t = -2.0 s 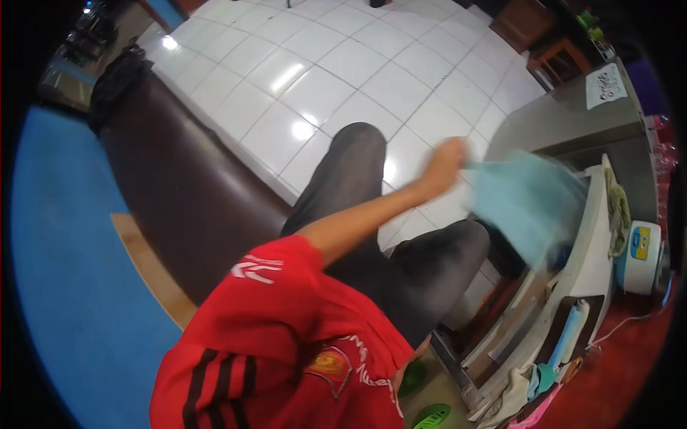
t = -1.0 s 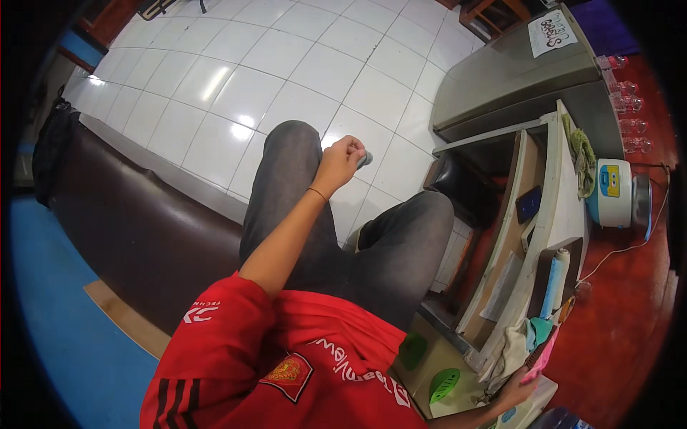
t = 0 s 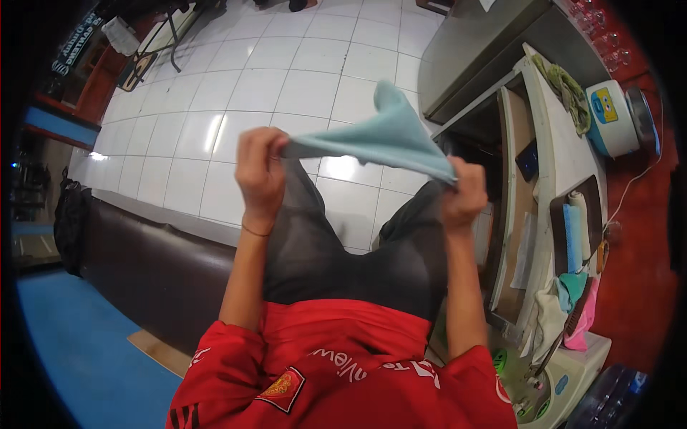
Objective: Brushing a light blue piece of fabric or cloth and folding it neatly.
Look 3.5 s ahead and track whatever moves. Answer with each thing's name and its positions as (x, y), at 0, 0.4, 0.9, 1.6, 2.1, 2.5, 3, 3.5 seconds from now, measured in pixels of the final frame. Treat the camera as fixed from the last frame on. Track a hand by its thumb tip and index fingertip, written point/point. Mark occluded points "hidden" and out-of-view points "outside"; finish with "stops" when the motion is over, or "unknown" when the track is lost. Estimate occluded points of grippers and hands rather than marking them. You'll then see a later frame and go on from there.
light blue cloth: (381, 137) (388, 133) (381, 146) (446, 173) (421, 228) stops
wooden clothes brush: (571, 320) (571, 320) (571, 320) (571, 320) (571, 320) (576, 316) (579, 281) (483, 254)
left hand: (272, 146)/(274, 144) (304, 107)/(301, 104) (309, 112)/(308, 112) (346, 153)/(350, 147) (362, 255)/(361, 240) (408, 284)/(422, 274) (406, 282)/(420, 277) (409, 264)/(400, 259)
right hand: (456, 177)/(450, 164) (461, 138)/(462, 121) (454, 146)/(451, 131) (518, 244)/(523, 213) (547, 342)/(561, 327) (555, 344)/(554, 342) (550, 326)/(534, 334) (483, 283)/(472, 289)

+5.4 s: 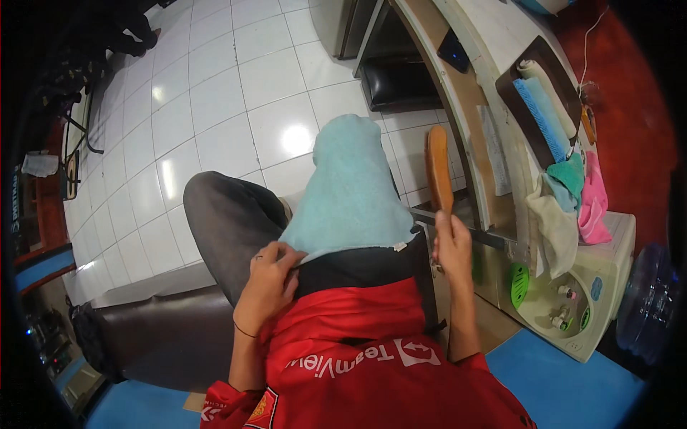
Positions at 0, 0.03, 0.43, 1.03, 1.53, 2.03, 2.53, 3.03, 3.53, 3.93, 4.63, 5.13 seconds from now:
light blue cloth: (349, 193) (347, 190) (347, 190) (349, 187) (355, 160) (366, 145) (352, 174) stops
wooden clothes brush: (440, 177) (442, 172) (413, 150) (373, 109) (369, 49) (504, 81) (449, 173) (397, 165) (412, 155) (362, 188) (369, 88) (390, 118)
left hand: (293, 269)/(303, 253) (297, 268)/(305, 249) (383, 253)/(394, 223) (405, 246)/(405, 223) (364, 200)/(362, 192) (267, 206)/(270, 198) (330, 232)/(331, 207) (393, 243)/(399, 221) stops
right hand: (431, 217)/(433, 230) (436, 216)/(435, 231) (431, 183)/(441, 199) (399, 128)/(420, 139) (375, 93)/(390, 90) (467, 155)/(482, 165) (456, 223)/(449, 243) (420, 196)/(417, 218) (427, 171)/(435, 192) (399, 161)/(383, 151) (387, 85)/(393, 77) (412, 140)/(408, 145)

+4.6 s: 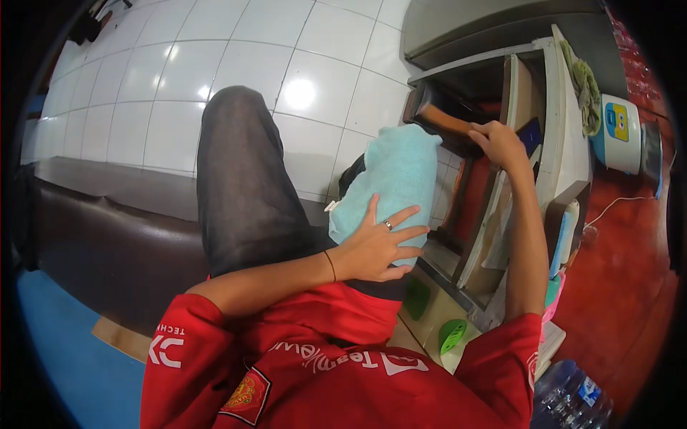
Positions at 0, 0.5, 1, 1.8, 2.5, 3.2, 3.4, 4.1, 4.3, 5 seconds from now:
light blue cloth: (392, 184) (392, 184) (392, 184) (382, 184) (409, 139) (449, 109) (438, 137) (382, 191) (387, 187) (387, 187)
wooden clothes brush: (445, 120) (444, 155) (448, 179) (456, 238) (430, 173) (612, 211) (589, 261) (470, 243) (438, 220) (451, 221)
left hand: (406, 270)/(415, 256) (401, 269)/(413, 255) (394, 265)/(410, 250) (418, 251)/(414, 249) (495, 163)/(514, 137) (346, 46)/(361, 30) (351, 150)/(368, 133) (323, 234)/(328, 218) (374, 263)/(396, 253) (374, 259)/(393, 252)
right hand: (468, 134)/(472, 128) (452, 187)/(442, 186) (443, 209)/(431, 211) (427, 266)/(425, 272) (383, 206)/(386, 166) (553, 203)/(560, 190) (527, 252)/(530, 242) (447, 279)/(446, 270) (434, 275)/(431, 260) (434, 255)/(433, 243)

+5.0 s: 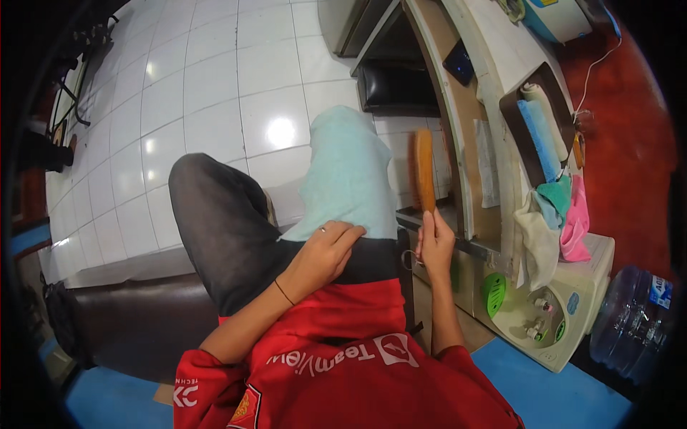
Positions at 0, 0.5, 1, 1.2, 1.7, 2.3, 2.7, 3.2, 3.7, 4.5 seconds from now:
wooden clothes brush: (425, 177) (410, 185) (413, 190) (402, 191) (406, 170) (403, 115) (399, 135) (375, 146) (409, 122) (393, 116)
left hand: (349, 246)/(362, 231) (353, 256)/(366, 235) (379, 252)/(391, 237) (376, 252)/(389, 237) (374, 249)/(389, 237) (368, 249)/(385, 238) (382, 245)/(390, 233) (400, 248)/(399, 230) (400, 248)/(394, 233) (406, 233)/(401, 221)
right hand: (423, 218)/(419, 208) (423, 228)/(422, 218) (426, 230)/(422, 210) (414, 218)/(416, 202) (412, 188)/(420, 176) (414, 152)/(413, 136) (411, 166)/(417, 154) (406, 164)/(399, 141) (420, 135)/(417, 114) (402, 123)/(409, 124)

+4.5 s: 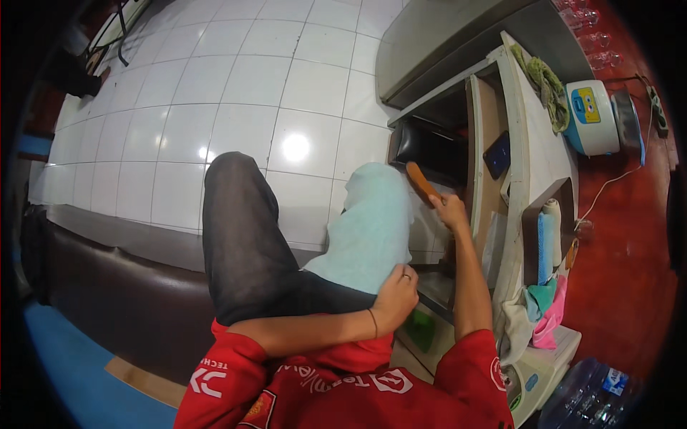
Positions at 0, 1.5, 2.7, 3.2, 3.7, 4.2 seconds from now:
wooden clothes brush: (423, 184) (425, 277) (417, 214) (428, 190) (394, 167) (396, 150)
left hand: (407, 295)/(404, 283) (306, 275)/(313, 267) (384, 309)/(398, 301) (385, 312)/(403, 302) (392, 305)/(409, 291) (397, 303)/(413, 282)
right hand: (429, 194)/(434, 196) (412, 302)/(417, 293) (434, 239)/(438, 218) (440, 228)/(444, 205) (429, 200)/(410, 177) (428, 175)/(419, 154)

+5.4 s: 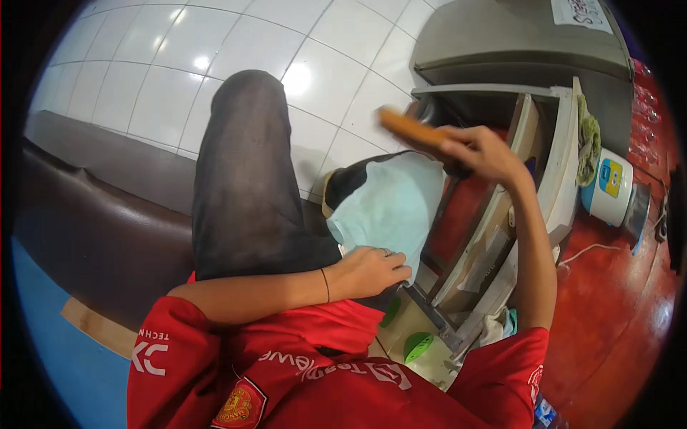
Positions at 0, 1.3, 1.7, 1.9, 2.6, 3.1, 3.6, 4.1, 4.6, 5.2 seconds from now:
light blue cloth: (392, 209) (389, 205) (392, 205) (396, 207) (399, 211) (400, 216) (401, 218) (401, 217) (404, 221) (409, 218)
wooden clothes brush: (419, 134) (423, 198) (426, 202) (428, 222) (425, 235) (420, 246) (447, 247) (426, 251) (405, 240) (472, 279)
left hand: (390, 276)/(397, 273) (376, 247)/(371, 246) (377, 243)/(372, 242) (382, 245)/(376, 244) (383, 254)/(381, 247) (368, 276)/(363, 268) (373, 275)/(366, 270) (375, 275)/(365, 270) (374, 274)/(363, 269) (378, 269)/(394, 254)
right hand: (445, 155)/(443, 143) (413, 217)/(415, 208) (411, 223)/(420, 215) (413, 242)/(434, 231) (414, 265)/(426, 253) (417, 271)/(429, 258) (435, 274)/(449, 260) (427, 267)/(434, 257) (402, 257)/(404, 251) (446, 340)/(444, 312)

